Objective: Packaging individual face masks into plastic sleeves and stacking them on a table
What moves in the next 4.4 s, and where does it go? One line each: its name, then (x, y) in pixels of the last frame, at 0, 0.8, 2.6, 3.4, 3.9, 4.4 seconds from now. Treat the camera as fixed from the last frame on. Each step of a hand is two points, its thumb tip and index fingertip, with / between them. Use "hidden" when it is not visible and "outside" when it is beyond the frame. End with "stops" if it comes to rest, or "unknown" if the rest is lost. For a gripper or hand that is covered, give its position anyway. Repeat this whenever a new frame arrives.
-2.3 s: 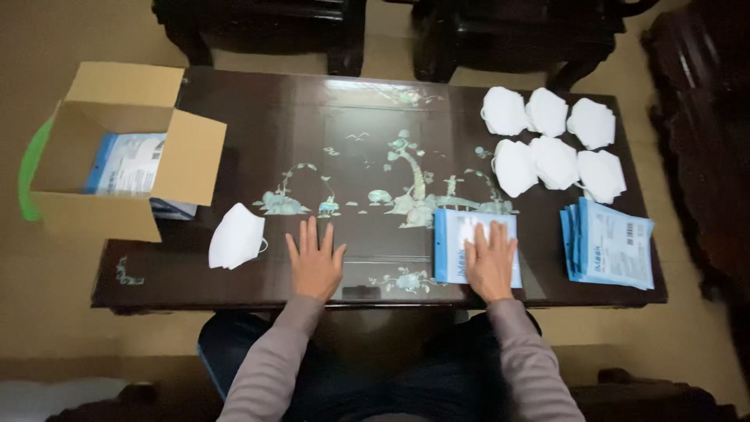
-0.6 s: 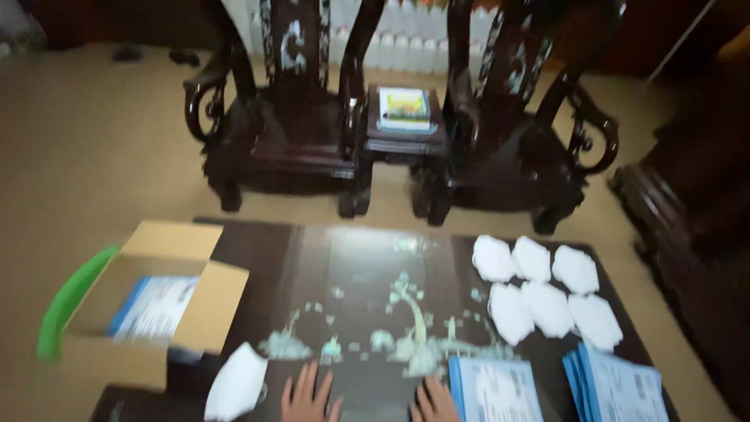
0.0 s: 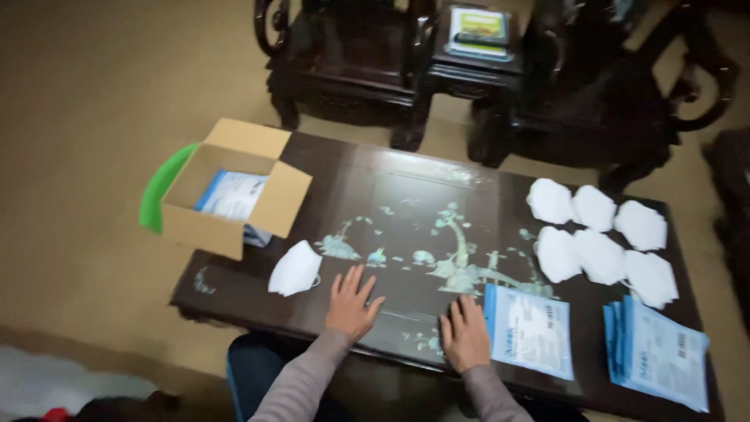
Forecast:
blue and white plastic sleeve: (529, 331) (529, 331) (529, 331) (530, 327) (490, 317) (474, 315)
white folded face mask: (295, 268) (298, 266) (402, 302) (409, 301) (443, 327) hidden
left hand: (381, 299)/(375, 278) (301, 277)/(292, 277) unknown
right hand: (442, 318)/(452, 306) (433, 312)/(446, 296) (417, 299)/(418, 299) (498, 325)/(500, 330) (472, 324)/(476, 323) (454, 327)/(458, 330)

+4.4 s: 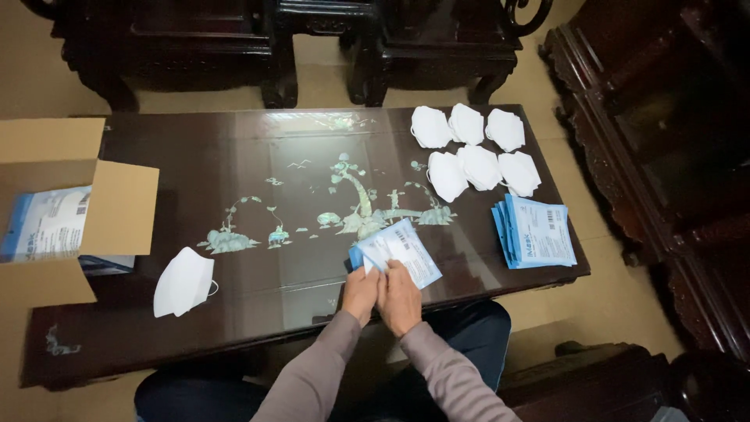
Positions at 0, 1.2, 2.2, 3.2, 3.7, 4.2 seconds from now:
blue and white plastic sleeve: (396, 256) (352, 260) (419, 247) (444, 248) stops
white folded face mask: (184, 282) (184, 282) (184, 282) (184, 282) (188, 272) (325, 265)
left hand: (381, 267)/(384, 268) (351, 255)/(342, 265) (314, 272)/(304, 249) (269, 258)/(260, 249) (200, 282)/(167, 277) (320, 267)/(311, 257)
right hand: (380, 274)/(385, 275) (372, 276)/(377, 265) (414, 249)/(429, 230) (349, 265)/(356, 243) (347, 265)/(356, 245) (343, 256)/(342, 243)

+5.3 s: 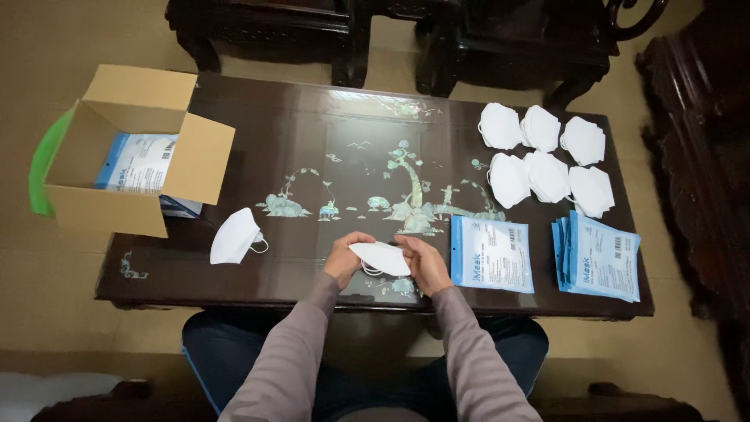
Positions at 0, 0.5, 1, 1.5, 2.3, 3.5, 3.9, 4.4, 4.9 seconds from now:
blue and white plastic sleeve: (491, 254) (491, 254) (496, 253) (452, 250) (418, 251) (398, 250) (441, 246) (477, 250) (477, 250)
white folded face mask: (381, 258) (370, 255) (378, 257) (414, 263) hidden hidden hidden hidden hidden
left hand: (372, 254)/(374, 241) (377, 239)/(377, 244) (384, 245)/(379, 247) (415, 255)/(413, 254) (428, 243)/(422, 252) (393, 260)/(393, 240) (359, 250)/(349, 228) (349, 239)/(338, 223) (247, 249)/(214, 237)
right hand: (406, 240)/(396, 237) (400, 246)/(408, 239) (467, 256)/(475, 255) (446, 261)/(451, 255) (402, 280)/(406, 279) (400, 256)/(405, 236) (444, 249)/(449, 230) (412, 253)/(417, 231) (380, 260)/(391, 237)

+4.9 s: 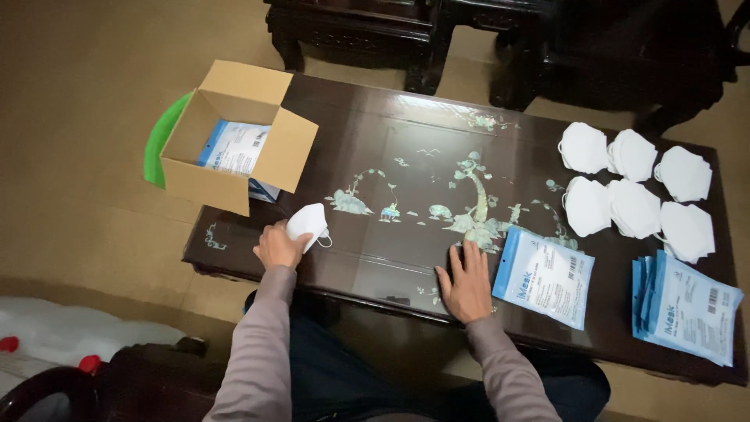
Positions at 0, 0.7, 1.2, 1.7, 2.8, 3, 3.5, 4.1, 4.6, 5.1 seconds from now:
blue and white plastic sleeve: (543, 278) (543, 278) (543, 278) (543, 278) (517, 267) (506, 268) (492, 261) (458, 262) (437, 246) (444, 255)
white folded face mask: (306, 225) (441, 236) (438, 254) (425, 253) (474, 271) (479, 272) hidden hidden hidden hidden
left hand: (312, 237)/(286, 222) (430, 235)/(424, 235) (428, 251)/(430, 246) (428, 240)/(429, 244) (481, 269)/(476, 268) (485, 271)/(480, 268) (480, 233)/(487, 259) (455, 255)/(445, 254) (448, 260)/(443, 235) (443, 257)/(405, 220)
right hand: (437, 269)/(451, 248) (444, 244)/(442, 251) (443, 260)/(440, 253) (440, 253)/(446, 249) (507, 275)/(511, 276) (499, 277)/(503, 277) (477, 277)/(478, 286) (485, 253)/(491, 250) (451, 259)/(458, 238) (458, 256)/(494, 248)

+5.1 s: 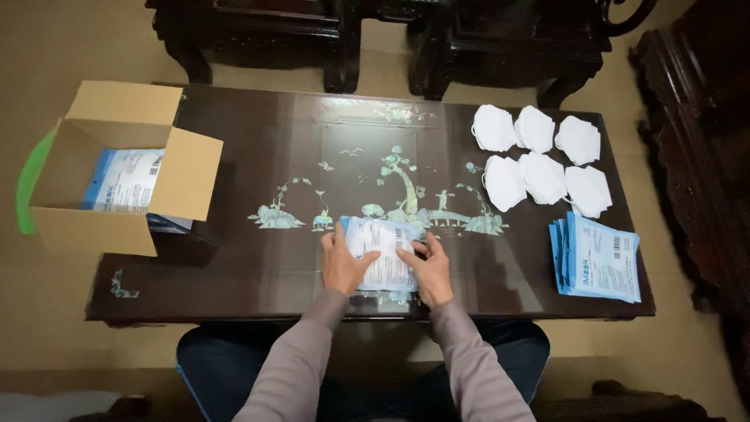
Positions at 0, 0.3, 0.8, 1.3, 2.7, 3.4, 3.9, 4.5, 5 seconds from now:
blue and white plastic sleeve: (382, 253) (382, 251) (282, 198) (133, 172) (125, 178) stops
stack of white face masks: (505, 182) (505, 182) (505, 182) (505, 182) (505, 182) (497, 181) (439, 205) (256, 234) (232, 231)
left hand: (382, 256)/(338, 226) (376, 246)/(347, 232) (254, 201)/(243, 197) (110, 167)/(99, 164) (342, 247)/(323, 219) (338, 244)/(323, 221) (346, 238)/(328, 225) (260, 230)/(244, 228) (233, 234)/(197, 237)
right hand: (396, 252)/(430, 236) (398, 254)/(430, 236) (415, 251)/(430, 235) (414, 249)/(429, 235) (417, 244)/(433, 230) (493, 182)/(518, 194) (429, 206)/(445, 206) (402, 251)/(420, 232) (408, 252)/(429, 233)

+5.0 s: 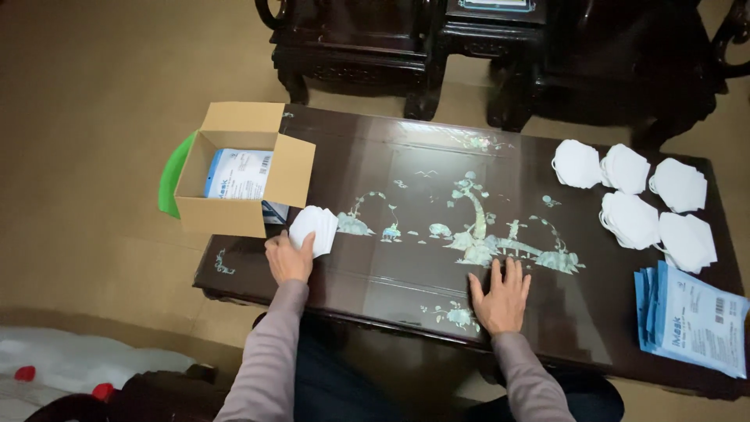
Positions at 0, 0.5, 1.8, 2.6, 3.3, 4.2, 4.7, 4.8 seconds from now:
white folded face mask: hidden (373, 258) (437, 267) (410, 258) (396, 259) (420, 267) (437, 269) (436, 267)
blue and white plastic sleeve: (703, 319) (703, 319) (703, 319) (703, 319) (701, 319) (475, 255) (476, 256) (478, 263)
left hand: (314, 234)/(284, 232) (366, 256)/(362, 246) (425, 263)/(426, 255) (413, 252)/(407, 252) (402, 254)/(398, 249) (423, 259)/(420, 259) (439, 264)/(430, 263) (445, 265)/(434, 266)
right hand: (471, 276)/(495, 261) (478, 268)/(498, 255) (451, 261)/(448, 257) (469, 265)/(481, 258) (660, 333)/(660, 332) (444, 283)/(453, 275) (458, 273)/(458, 278) (452, 278)/(452, 284)

